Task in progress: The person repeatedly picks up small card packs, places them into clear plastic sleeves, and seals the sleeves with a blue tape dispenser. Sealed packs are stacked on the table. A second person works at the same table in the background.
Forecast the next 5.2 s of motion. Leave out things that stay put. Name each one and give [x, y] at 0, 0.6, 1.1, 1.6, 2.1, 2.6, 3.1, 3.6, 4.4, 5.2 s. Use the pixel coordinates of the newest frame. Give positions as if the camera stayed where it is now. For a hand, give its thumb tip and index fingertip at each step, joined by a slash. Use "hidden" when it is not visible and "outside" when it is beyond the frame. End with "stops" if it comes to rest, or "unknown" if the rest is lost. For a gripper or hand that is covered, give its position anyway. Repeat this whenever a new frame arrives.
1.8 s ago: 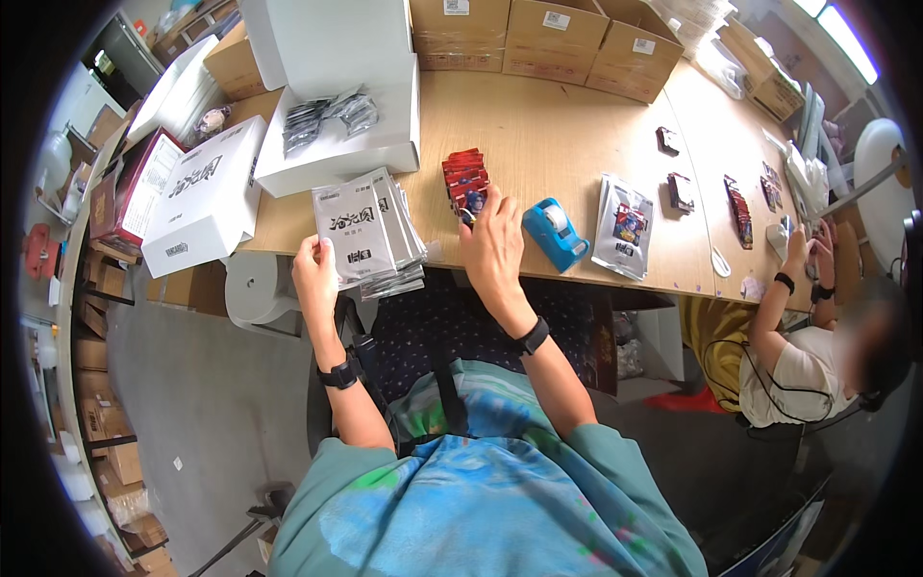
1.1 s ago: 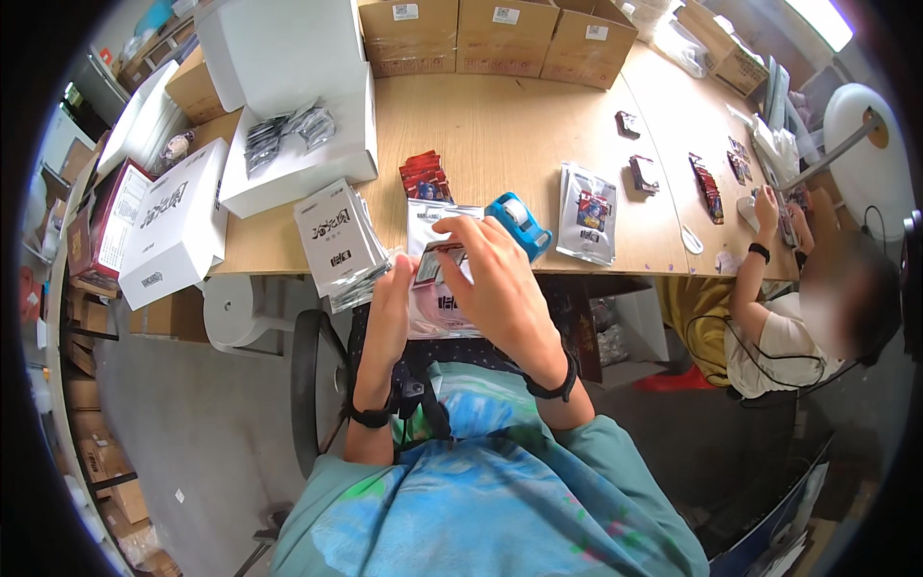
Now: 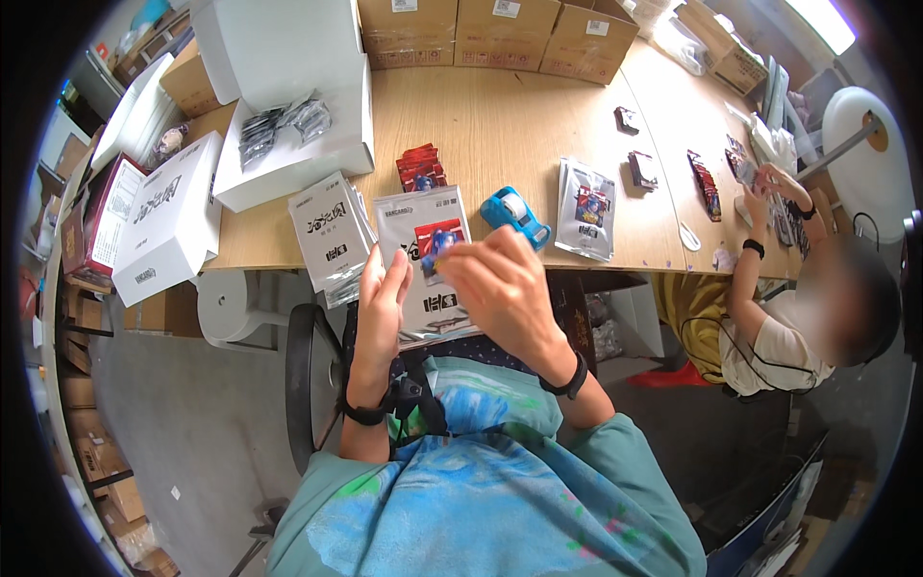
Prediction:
silver foil pouch: [428, 265] [433, 239] [487, 227] [484, 227] [483, 228] [472, 212] [467, 203] [469, 204] [466, 204] [449, 201]
small red card pack: [440, 251] [438, 242] [490, 229] [486, 229] [485, 228] [481, 222] [480, 219] [478, 218] [474, 220] [456, 217]
left hand: [395, 249]/[390, 230] [427, 238]/[416, 213] [485, 220]/[481, 193] [479, 221]/[466, 194] [479, 218]/[469, 193] [470, 217]/[451, 187] [470, 231]/[441, 200] [466, 229]/[444, 203] [462, 229]/[447, 218] [448, 225]/[428, 210]
right hand: [456, 278]/[450, 264] [532, 215]/[545, 222] [529, 214]/[538, 228] [547, 234]/[537, 243] [539, 242]/[534, 250] [546, 253]/[543, 264] [500, 243]/[494, 253] [490, 239]/[486, 251] [481, 240]/[483, 263] [463, 243]/[473, 272]

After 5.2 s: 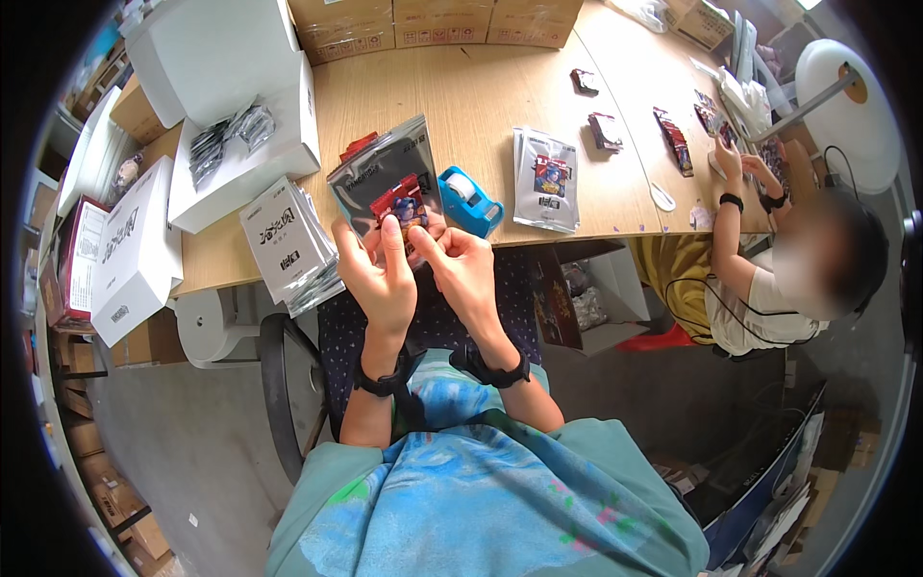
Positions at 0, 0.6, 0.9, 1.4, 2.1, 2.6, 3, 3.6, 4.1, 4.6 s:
silver foil pouch: [392, 192] [377, 211] [410, 214] [441, 214] [444, 217] [442, 215] [443, 216] [442, 214] [443, 213] [437, 226]
small red card pack: [402, 208] [386, 213] [408, 214] [440, 216] [442, 217] [441, 216] [442, 216] [442, 214] [443, 213] [439, 230]
left hand: [391, 218]/[369, 205] [366, 213]/[349, 196] [392, 206]/[391, 185] [429, 207]/[426, 181] [432, 208]/[430, 185] [431, 205]/[428, 184] [430, 206]/[428, 183] [430, 205]/[427, 183] [431, 205]/[425, 181] [426, 222]/[420, 192]
right hand: [414, 233]/[430, 262] [422, 257]/[458, 271] [482, 198]/[501, 199] [477, 192]/[492, 205] [505, 213]/[503, 222] [508, 213]/[501, 222] [504, 218]/[498, 229] [496, 221]/[497, 229] [497, 223]/[498, 230] [507, 227]/[517, 232]

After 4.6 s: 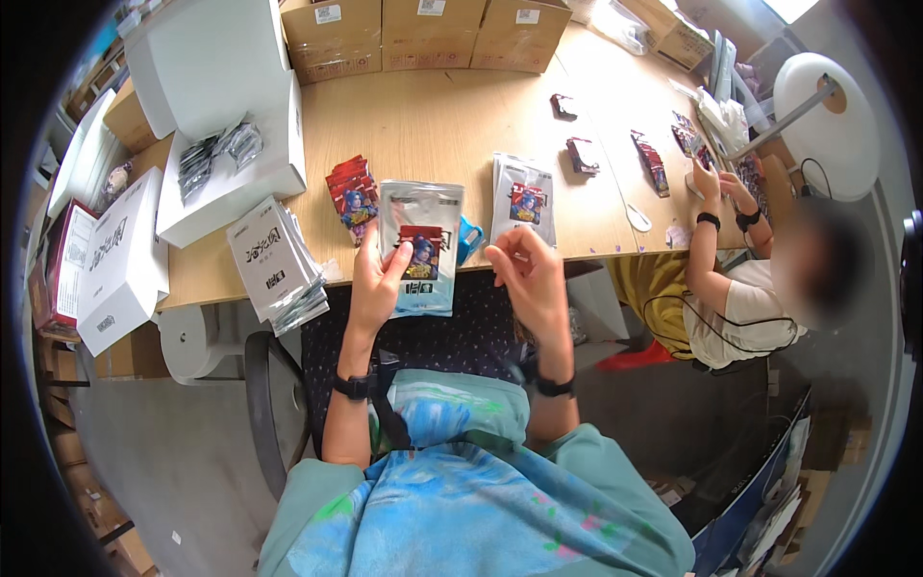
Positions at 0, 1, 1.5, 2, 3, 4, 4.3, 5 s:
silver foil pouch: [418, 248] [420, 274] [412, 282] [411, 284] [404, 275] [427, 310] [430, 319] [424, 295]
small red card pack: [420, 252] [419, 279] [414, 286] [413, 285] [409, 276] [433, 309] [433, 317] [426, 298]
left hand: [408, 244]/[402, 215] [407, 262]/[392, 217] [402, 280]/[408, 286] [419, 285]/[413, 293] [410, 285]/[407, 292] [423, 327]/[413, 330] [419, 325]/[415, 333] [413, 299]/[407, 309]
right hand: [486, 250]/[495, 255] [458, 281]/[457, 268] [464, 289]/[444, 287] [451, 300]/[437, 289] [460, 283]/[450, 272] [468, 332]/[443, 329] [462, 333]/[454, 332] [461, 303]/[468, 287]

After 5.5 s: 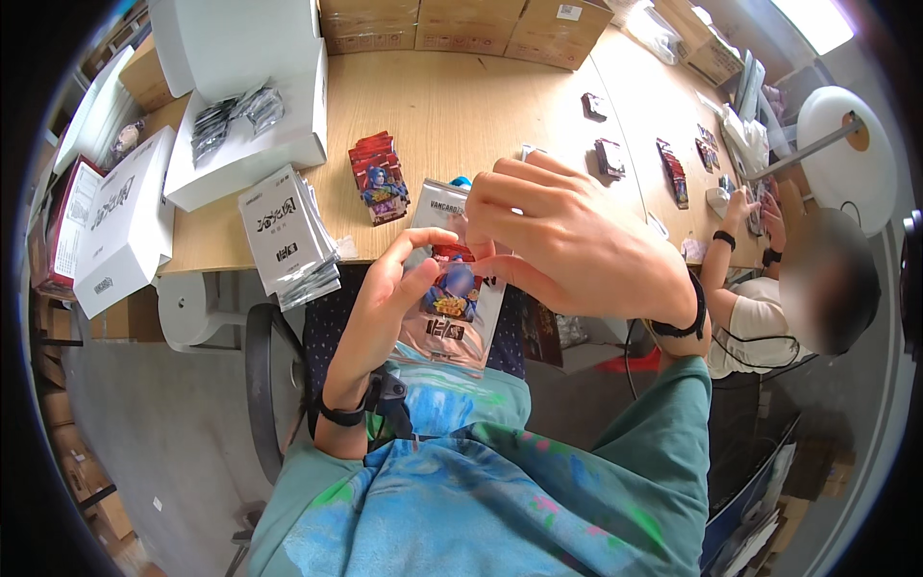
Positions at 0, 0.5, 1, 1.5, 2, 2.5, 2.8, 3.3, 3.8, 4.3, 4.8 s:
silver foil pouch: [453, 276] [424, 264] [429, 259] [430, 263] [439, 269] [457, 277] [478, 249] [556, 203] [553, 191] [547, 191] [558, 197]
small red card pack: [453, 283] [423, 272] [434, 266] [435, 269] [445, 281] [471, 287] [492, 253] [571, 199] [569, 188] [565, 192] [565, 195]
left hand: [433, 251]/[450, 237] [409, 255]/[421, 227] [420, 258]/[394, 196] [423, 269]/[400, 196] [425, 283]/[411, 204] [429, 287]/[421, 209] [446, 259]/[405, 189] [535, 262]/[544, 217] [537, 239]/[526, 184] [532, 247]/[539, 199] [460, 262]/[472, 222]
right hand: [481, 267]/[487, 239] [474, 267]/[479, 243] [446, 249]/[462, 220] [445, 240]/[460, 199] [439, 253]/[448, 229] [444, 266]/[473, 203] [487, 264]/[502, 226] [565, 214]/[603, 198] [549, 244]/[579, 203] [551, 206]/[548, 176] [561, 214]/[565, 177]

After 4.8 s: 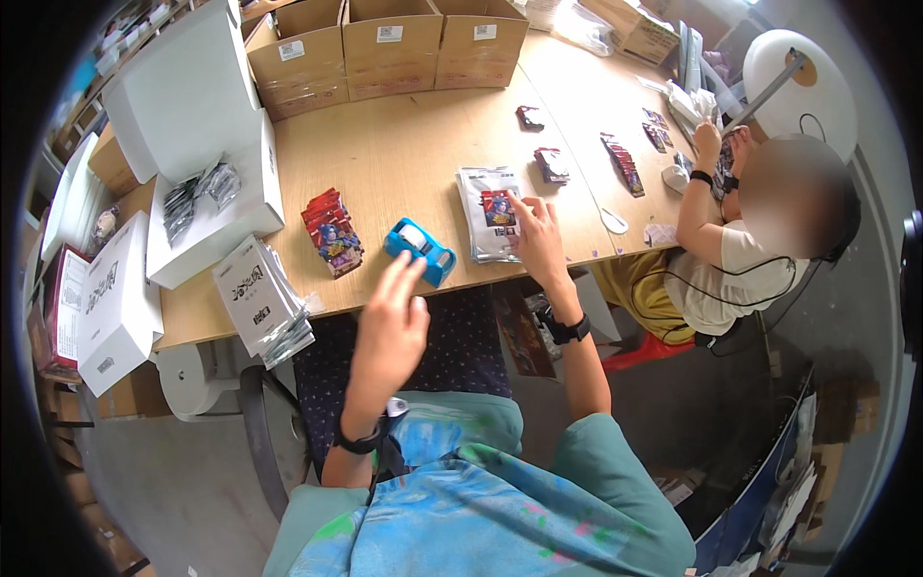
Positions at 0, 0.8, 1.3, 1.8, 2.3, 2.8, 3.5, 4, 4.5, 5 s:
silver foil pouch: [252, 290] [249, 294] [249, 297] [324, 298] [371, 320] [389, 334] [385, 329] [365, 315] [363, 303] [391, 256]
small red card pack: [339, 244] [339, 244] [335, 236] [330, 288] [361, 316] [373, 320] [373, 307] [365, 316] [360, 296] [392, 251]
left hand: [412, 299]/[416, 259] [240, 308]/[231, 317] [233, 307]/[221, 299] [298, 290]/[322, 302] [334, 294]/[361, 294] [338, 295]/[367, 327] [338, 299]/[357, 322] [335, 295]/[332, 273] [355, 294]/[341, 274] [384, 250]/[376, 225]
right hand: [513, 231]/[508, 195] [435, 278]/[425, 253] [337, 265]/[353, 221] [350, 306]/[349, 261] [394, 346]/[362, 280] [391, 344]/[365, 297] [394, 286]/[396, 281] [385, 349]/[386, 333] [442, 281]/[445, 268] [433, 241]/[447, 244]

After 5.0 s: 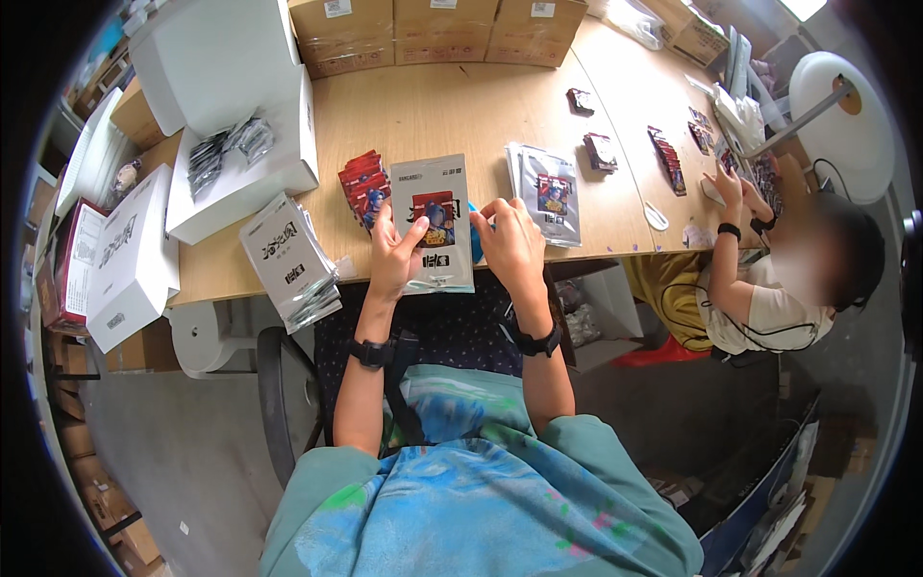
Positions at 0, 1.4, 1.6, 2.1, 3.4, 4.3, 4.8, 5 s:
silver foil pouch: [431, 225] [435, 227] [434, 227] [434, 227] [423, 230] [381, 231] [438, 228] [438, 232]
small red card pack: [434, 219] [436, 223] [435, 223] [436, 223] [435, 240] [391, 233] [439, 225] [439, 228]
left hand: [426, 218]/[419, 191] [429, 222]/[420, 191] [428, 222]/[421, 192] [428, 222]/[419, 192] [427, 260]/[392, 228] [378, 244]/[337, 219] [429, 224]/[418, 199] [431, 225]/[421, 202]
right hand: [476, 214]/[490, 219] [505, 225]/[498, 241] [505, 228]/[497, 244] [497, 237]/[494, 250] [444, 257]/[447, 273] [434, 283]/[470, 258] [479, 213]/[493, 215] [483, 208]/[492, 217]

